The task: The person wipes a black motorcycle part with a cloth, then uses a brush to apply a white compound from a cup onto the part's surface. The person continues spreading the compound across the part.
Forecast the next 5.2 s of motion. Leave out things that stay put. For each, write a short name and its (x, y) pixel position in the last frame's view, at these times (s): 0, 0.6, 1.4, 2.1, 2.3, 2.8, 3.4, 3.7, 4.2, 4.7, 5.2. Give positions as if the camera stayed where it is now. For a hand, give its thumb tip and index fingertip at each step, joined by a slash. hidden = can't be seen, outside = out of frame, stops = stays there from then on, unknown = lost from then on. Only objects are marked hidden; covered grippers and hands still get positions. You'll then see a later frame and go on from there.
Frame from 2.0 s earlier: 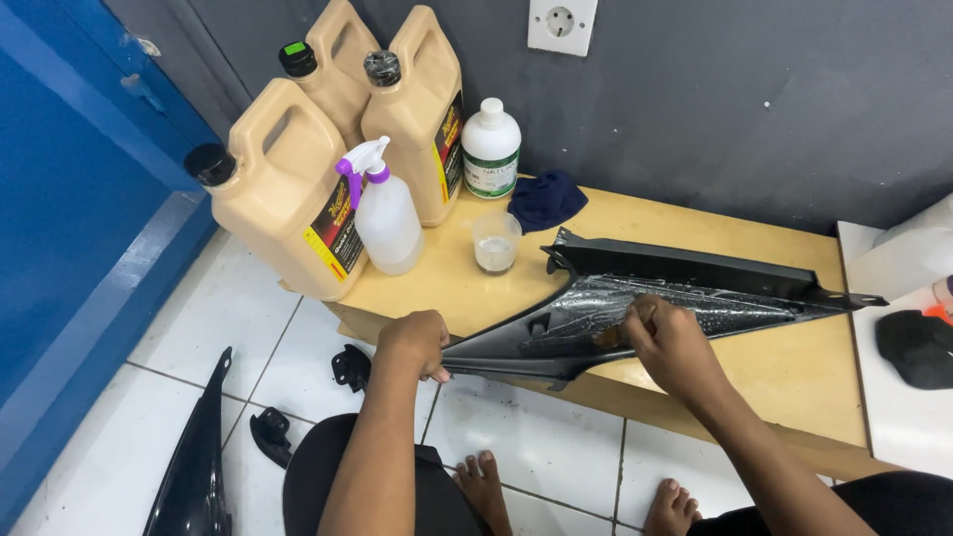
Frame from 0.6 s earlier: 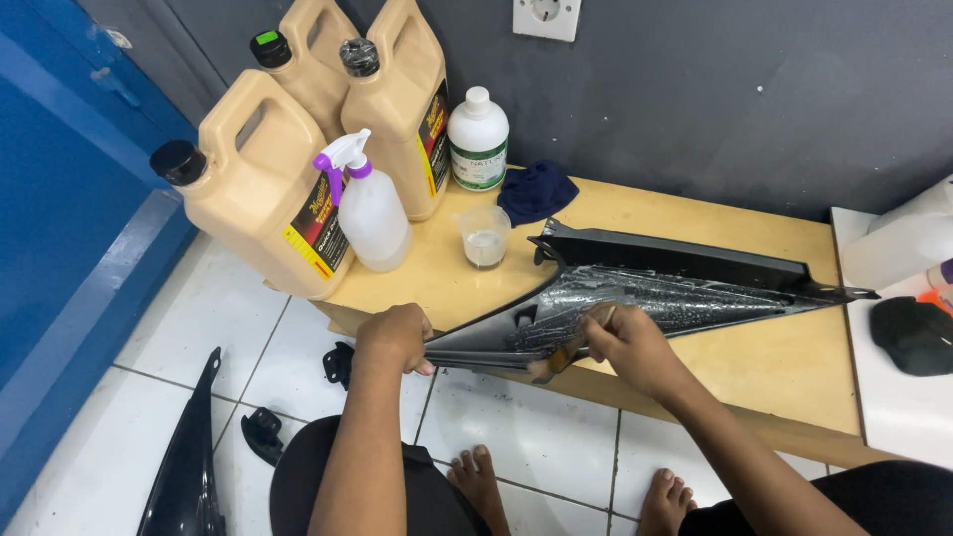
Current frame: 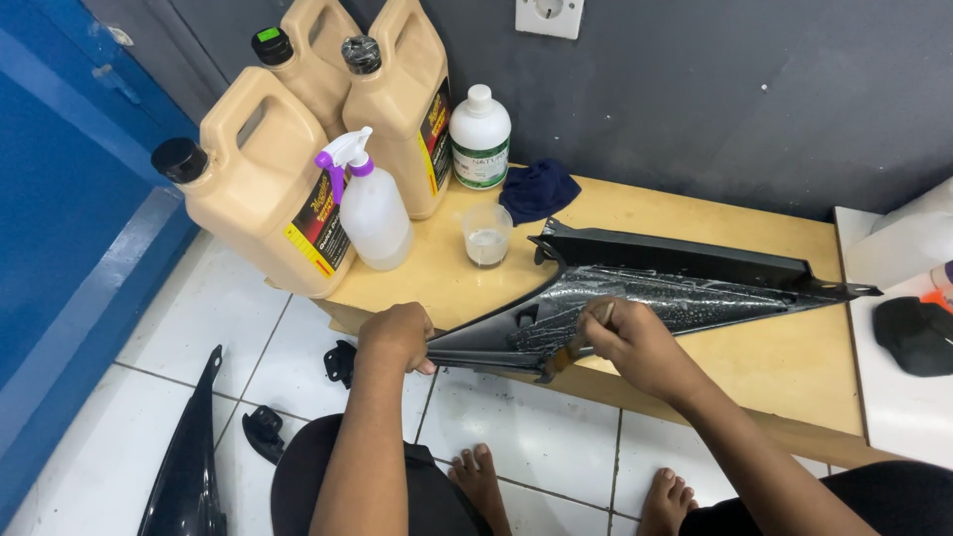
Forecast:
small wooden-handled paintbrush: (576, 347) (564, 355) (578, 352) (570, 317) (547, 326) (554, 315) (550, 318) (560, 301) (570, 303) (576, 305) (582, 307)
left hand: (429, 369)/(425, 345) (429, 367)/(426, 349) (430, 372)/(426, 345) (421, 352)/(414, 331) (416, 351)/(410, 334) (418, 356)/(409, 343) (420, 357)/(410, 350) (420, 358)/(411, 350) (421, 358)/(414, 350) (421, 363)/(414, 362) (420, 362)/(411, 353)
right hand: (573, 319)/(593, 350) (556, 354)/(572, 368) (561, 334)/(580, 360) (568, 312)/(571, 317) (544, 324)/(544, 328) (568, 302)/(566, 320) (556, 313)/(550, 318) (585, 289)/(574, 295) (587, 290)/(579, 295) (601, 291)/(589, 304) (602, 290)/(593, 310)

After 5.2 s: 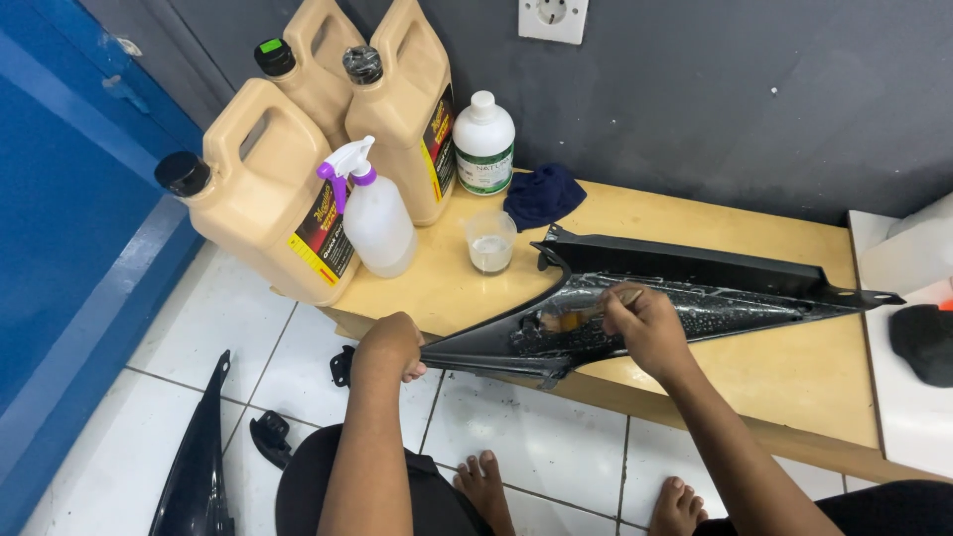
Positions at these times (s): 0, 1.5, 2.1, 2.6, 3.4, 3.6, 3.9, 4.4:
small wooden-handled paintbrush: (587, 316) (543, 281) (532, 288) (590, 266) (574, 275) (598, 259) (571, 278) (506, 312)
right hand: (607, 299)/(599, 319) (540, 248)/(549, 270) (520, 269)/(531, 285) (592, 249)/(598, 267) (584, 257)/(581, 264) (601, 248)/(601, 255) (557, 271)/(560, 274) (493, 303)/(497, 307)

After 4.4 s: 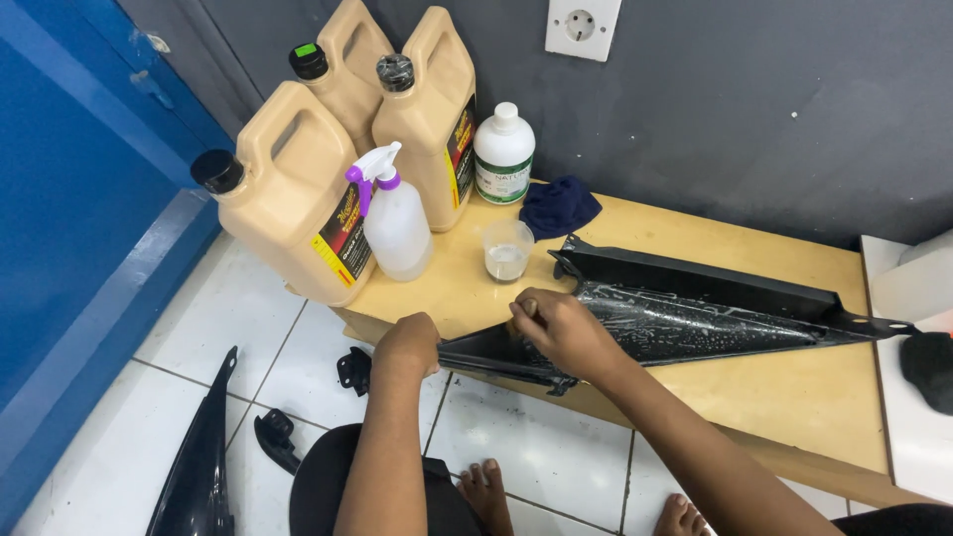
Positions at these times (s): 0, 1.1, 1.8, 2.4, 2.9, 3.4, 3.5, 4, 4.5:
small wooden-handled paintbrush: (523, 319) (493, 327) (505, 340) (550, 326) (516, 334) (528, 347) (522, 346) (536, 357) (507, 355)
right hand: (510, 309)/(514, 313) (502, 311)/(500, 320) (505, 325)/(502, 332) (550, 308)/(554, 328) (521, 317)/(524, 331) (522, 341)/(522, 338) (515, 335)/(517, 338) (533, 334)/(545, 355) (491, 341)/(502, 361)

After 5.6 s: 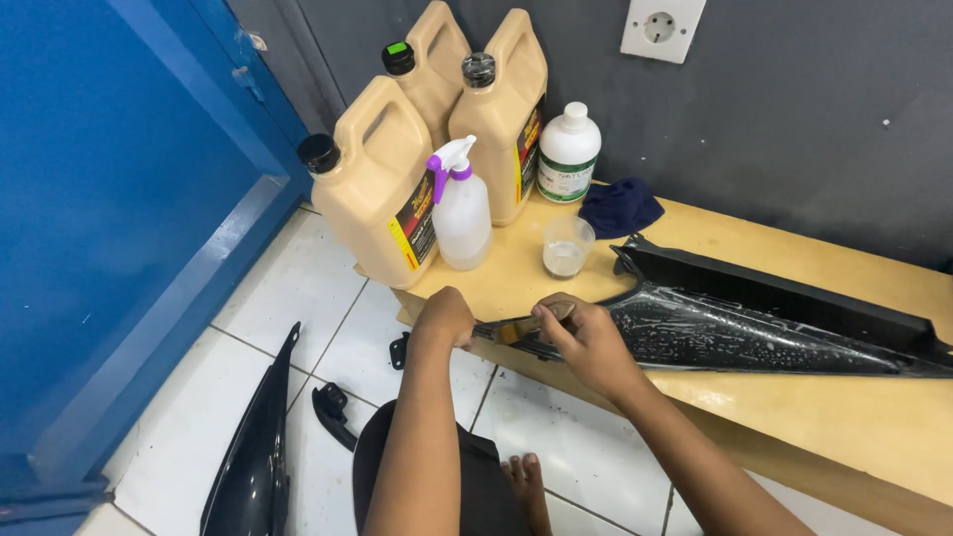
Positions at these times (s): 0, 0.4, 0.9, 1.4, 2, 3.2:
small wooden-handled paintbrush: (529, 325) (557, 326) (517, 319) (561, 315) (509, 321) (525, 327)
left hand: (467, 331)/(461, 322) (461, 326)/(458, 326) (464, 326)/(461, 327) (461, 324)/(461, 329) (459, 321)/(462, 323) (451, 313)/(457, 315)
right hand: (529, 310)/(533, 328) (553, 309)/(557, 323) (525, 305)/(523, 315) (568, 294)/(571, 309) (523, 309)/(515, 314) (529, 309)/(548, 337)

